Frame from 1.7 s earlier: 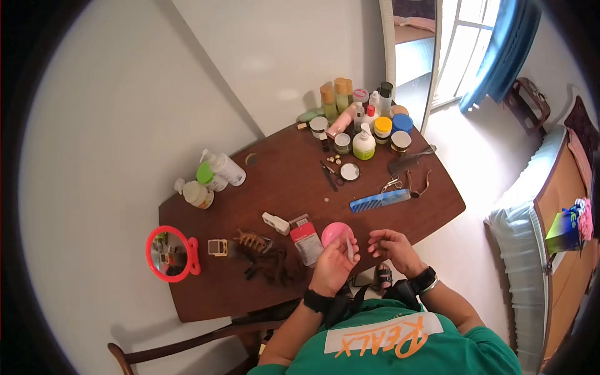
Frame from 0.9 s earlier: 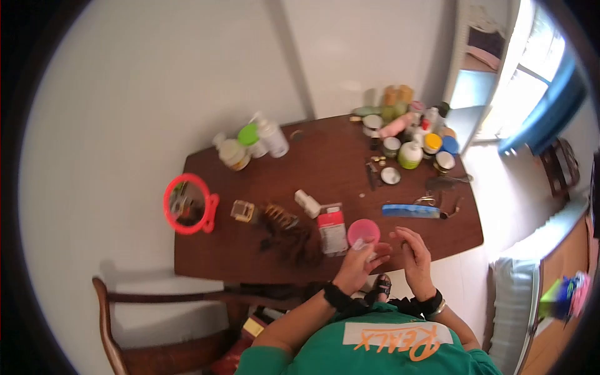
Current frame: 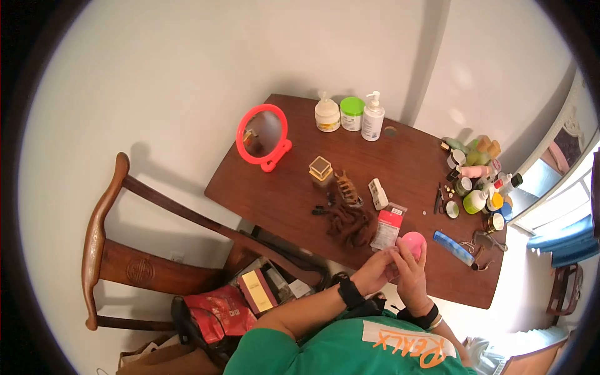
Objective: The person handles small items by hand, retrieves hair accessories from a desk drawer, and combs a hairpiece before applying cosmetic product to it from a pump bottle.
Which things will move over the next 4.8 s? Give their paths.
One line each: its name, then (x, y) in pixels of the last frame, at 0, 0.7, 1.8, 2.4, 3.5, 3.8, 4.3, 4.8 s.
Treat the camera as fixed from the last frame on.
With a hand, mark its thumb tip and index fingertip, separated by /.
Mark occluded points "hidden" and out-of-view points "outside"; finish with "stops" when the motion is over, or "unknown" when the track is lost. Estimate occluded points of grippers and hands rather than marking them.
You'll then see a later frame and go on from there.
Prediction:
small clear bag with coins: hidden (400, 259) (432, 270) (473, 294) (472, 303) (477, 305) (480, 310) (479, 314)
left hand: (396, 249)/(408, 248) (402, 253)/(414, 255) (436, 263)/(442, 261) (480, 284)/(483, 284) (479, 293)/(483, 295) (483, 294)/(488, 296) (487, 300)/(490, 302) (488, 304)/(491, 307)
right hand: (399, 269)/(393, 250) (414, 266)/(419, 244) (430, 290)/(425, 289) (477, 311)/(482, 305) (483, 314)/(482, 313) (482, 314)/(475, 314) (486, 316)/(481, 315) (483, 320)/(489, 316)

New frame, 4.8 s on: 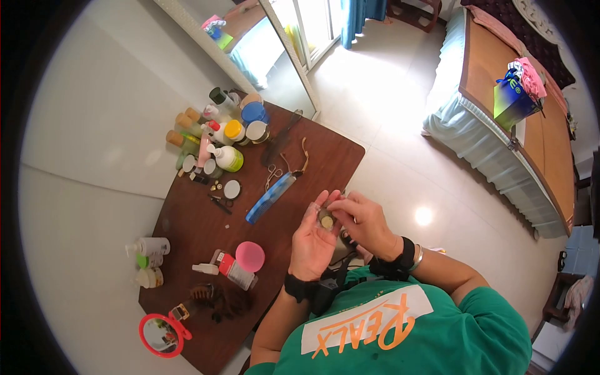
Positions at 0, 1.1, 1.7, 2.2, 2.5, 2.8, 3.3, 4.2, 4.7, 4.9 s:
small clear bag with coins: (325, 219) (338, 218) (346, 215) (370, 202) (386, 200) (390, 196) (375, 199) (362, 192) (353, 192) (346, 194)
large dull coin: hidden hidden (354, 202) (399, 176) (425, 177) (421, 176) (385, 186) (370, 186) (365, 183) (366, 178)
left hand: (312, 207)/(326, 193) (329, 208)/(338, 202) (340, 200)/(346, 198) (366, 193)/(371, 189) (384, 191)/(388, 187) (386, 187)/(392, 185) (369, 187)/(377, 185) (361, 183)/(365, 180) (341, 178)/(355, 176) (335, 181)/(350, 176)
right hand: (336, 214)/(334, 204) (349, 207)/(347, 205) (364, 199)/(353, 193) (406, 179)/(402, 171) (430, 181)/(427, 174) (427, 181)/(423, 173) (393, 189)/(390, 180) (377, 181)/(370, 184) (375, 179)/(373, 175) (373, 176)/(371, 172)

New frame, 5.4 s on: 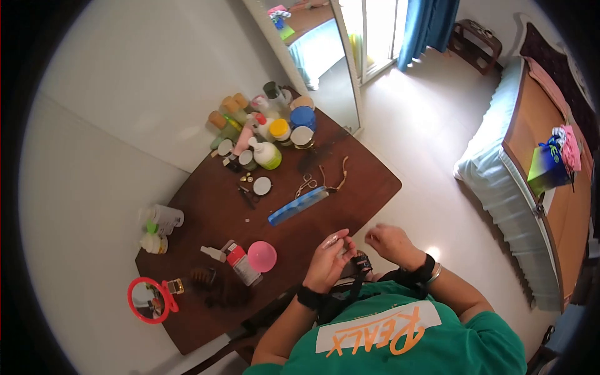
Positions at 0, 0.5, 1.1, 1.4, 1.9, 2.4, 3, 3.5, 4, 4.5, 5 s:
small clear bag with coins: (333, 241) (312, 278) hidden hidden hidden hidden hidden hidden hidden hidden hidden
left hand: (341, 240)/(346, 232) (309, 277)/(315, 270) (298, 308)/(305, 301) (328, 309)/(333, 304) (329, 306)/(333, 300) (325, 308)/(328, 303) (318, 310)/(322, 305) (298, 324)/(302, 319) (245, 336)/(247, 328) (252, 299)/(240, 287) (225, 267)/(214, 249)
right hand: (367, 240)/(370, 237) (371, 290)/(372, 289) (301, 367)/(302, 371) (312, 337)/(307, 341) (329, 310)/(317, 313) (325, 307)/(311, 310) (311, 297)/(302, 297) (280, 182)/(277, 173) (268, 200)/(268, 187) (270, 205)/(268, 203) (262, 239)/(260, 234)

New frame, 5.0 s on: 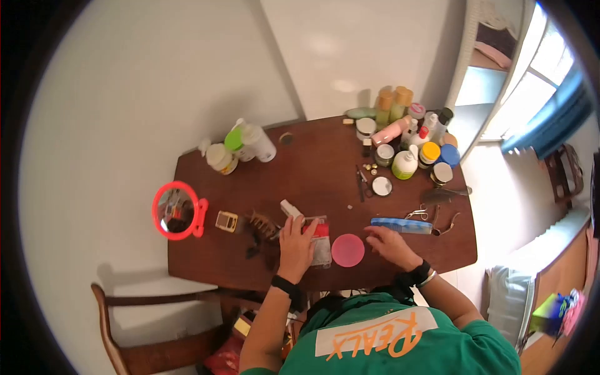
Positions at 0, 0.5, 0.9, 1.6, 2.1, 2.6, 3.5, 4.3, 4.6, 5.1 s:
pink plastic bowl: (348, 250) (348, 251) (348, 243) (286, 190) (280, 194) stops
small black cosmetic bottle with gold cap: (367, 148) (367, 148) (367, 148) (367, 148) (367, 148) (367, 148) (371, 144) (266, 167) (260, 175) (258, 179)
red and silver packet: (320, 245) (319, 248) (313, 250) (304, 255) stops
clear flat packet with dotted card: (318, 220) (324, 251) (322, 246) stops
small white box: (291, 210) (288, 211) (282, 211) (277, 218) (276, 220) (276, 219) (279, 224) stops
left hand: (312, 242)/(316, 220) (317, 237)/(322, 221) (303, 238)/(311, 226) (293, 241)/(299, 235) (294, 245)/(297, 237) (295, 244)/(299, 236) (369, 152)/(373, 131) (264, 163)/(266, 157) (254, 169)/(255, 166) (247, 177)/(248, 168)
right hand: (369, 240)/(366, 232) (361, 245)/(358, 238) (363, 237)/(361, 231) (301, 186)/(300, 185) (308, 193)/(311, 187) (399, 228)/(398, 226) (399, 243)/(398, 238) (401, 243)/(399, 238) (400, 244)/(399, 239) (374, 235)/(374, 228)

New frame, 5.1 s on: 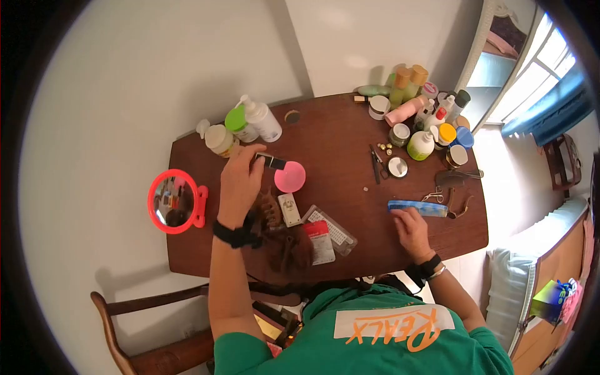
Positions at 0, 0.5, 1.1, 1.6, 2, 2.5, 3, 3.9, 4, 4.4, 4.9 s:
brown hairpiece: (290, 249) (282, 252) (273, 255) (368, 214) (358, 211) (372, 216) (374, 226) stops
small black cosmetic bottle with gold cap: (271, 161) (238, 246) (223, 250) (232, 235) stops
tiny translucent piece: (366, 188) (366, 188) (366, 188) (366, 188) (366, 188) (366, 188) (373, 186) (400, 201) (399, 200) (391, 200) (384, 198)
left hand: (261, 160)/(261, 149) (223, 250)/(220, 240) (219, 250)/(216, 243) (237, 236)/(228, 223) (249, 244)/(244, 232) (351, 210)/(353, 200) (372, 187)/(374, 186) (398, 202)/(400, 198) (398, 201)/(399, 198) (389, 203)/(392, 194) (379, 198)/(388, 196)
right hand: (396, 220)/(396, 212) (297, 278)/(272, 262) (282, 263)/(272, 258) (370, 229)/(369, 216) (357, 233)/(351, 220) (384, 238)/(378, 227) (386, 243)/(381, 231) stops

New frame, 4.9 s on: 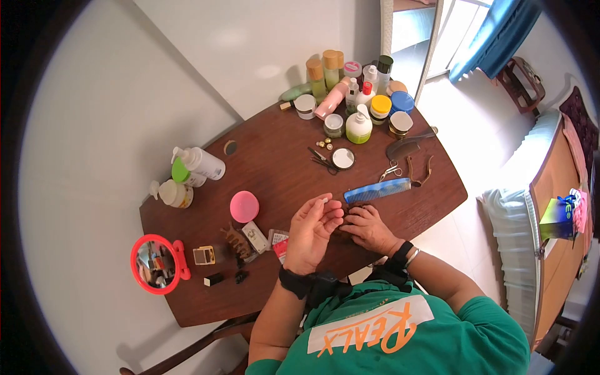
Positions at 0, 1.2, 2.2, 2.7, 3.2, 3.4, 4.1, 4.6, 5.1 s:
left hand: (318, 203)/(327, 196) (314, 204)/(322, 206) (299, 219)/(307, 214) (287, 266)/(294, 262) (306, 313)/(305, 304) (307, 325)/(305, 320) (245, 306)/(244, 306) (224, 296)/(222, 297) (220, 296)/(213, 295)

